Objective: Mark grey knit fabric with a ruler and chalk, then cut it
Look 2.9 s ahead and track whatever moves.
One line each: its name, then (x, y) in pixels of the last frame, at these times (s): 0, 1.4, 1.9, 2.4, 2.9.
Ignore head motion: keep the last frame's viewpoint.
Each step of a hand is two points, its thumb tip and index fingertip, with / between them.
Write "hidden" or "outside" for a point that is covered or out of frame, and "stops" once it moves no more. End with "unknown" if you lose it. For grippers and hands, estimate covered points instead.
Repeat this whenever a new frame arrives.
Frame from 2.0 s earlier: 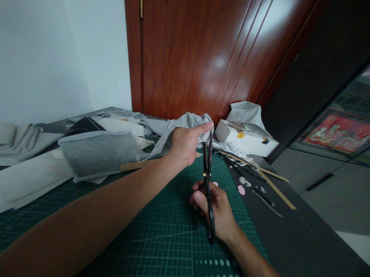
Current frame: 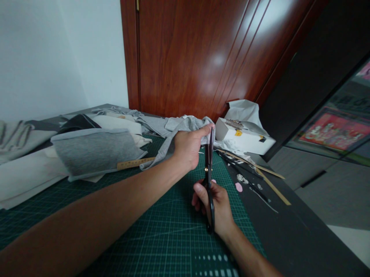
light grey knit fabric piece: (182, 129) (181, 124) stops
left hand: (218, 123)/(209, 126) (216, 117)/(207, 122) (215, 116)/(206, 123) (214, 116)/(207, 124) (207, 133)/(195, 143)

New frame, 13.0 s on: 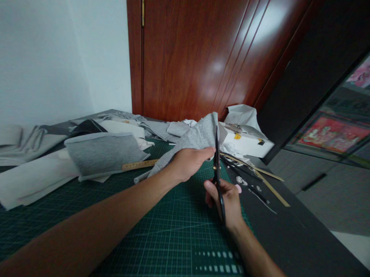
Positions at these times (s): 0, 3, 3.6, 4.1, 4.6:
black tailor scissors: (218, 175) (219, 174) (219, 174) (207, 182) (209, 185)
light grey knit fabric piece: (190, 141) (190, 139) (177, 140) (163, 140) (173, 142)
right hand: (203, 181)/(207, 192) (204, 179)/(211, 197) (204, 179)/(211, 197) (192, 191)/(199, 201) (191, 197)/(198, 206)

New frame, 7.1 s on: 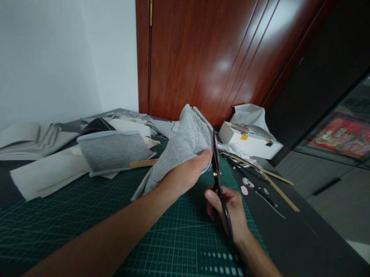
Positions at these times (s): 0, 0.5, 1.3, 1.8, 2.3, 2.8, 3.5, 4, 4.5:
black tailor scissors: (218, 182) (218, 182) (218, 181) (217, 181) (213, 184) stops
light grey knit fabric piece: (182, 144) (182, 144) (182, 144) (182, 144) (168, 141) (171, 140) (172, 143) stops
left hand: (211, 150)/(213, 167) (211, 150)/(215, 164) (211, 150)/(218, 164) (209, 150)/(215, 163) (201, 130)/(198, 123) (203, 134)/(203, 131) (207, 136)/(209, 133) (204, 138)/(207, 139) (202, 139)/(202, 134)
right hand: (203, 191)/(209, 203) (203, 190)/(209, 202) (203, 188)/(208, 201) (202, 188)/(207, 201) (198, 192)/(205, 203) (195, 197)/(204, 206) (200, 196)/(202, 204) (197, 200)/(200, 204) (197, 198)/(201, 204)

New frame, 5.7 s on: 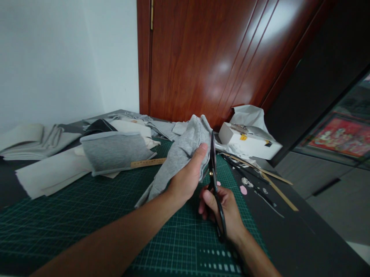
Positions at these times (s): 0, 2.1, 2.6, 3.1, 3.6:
right hand: (200, 192)/(201, 200) (206, 188)/(203, 197) stops

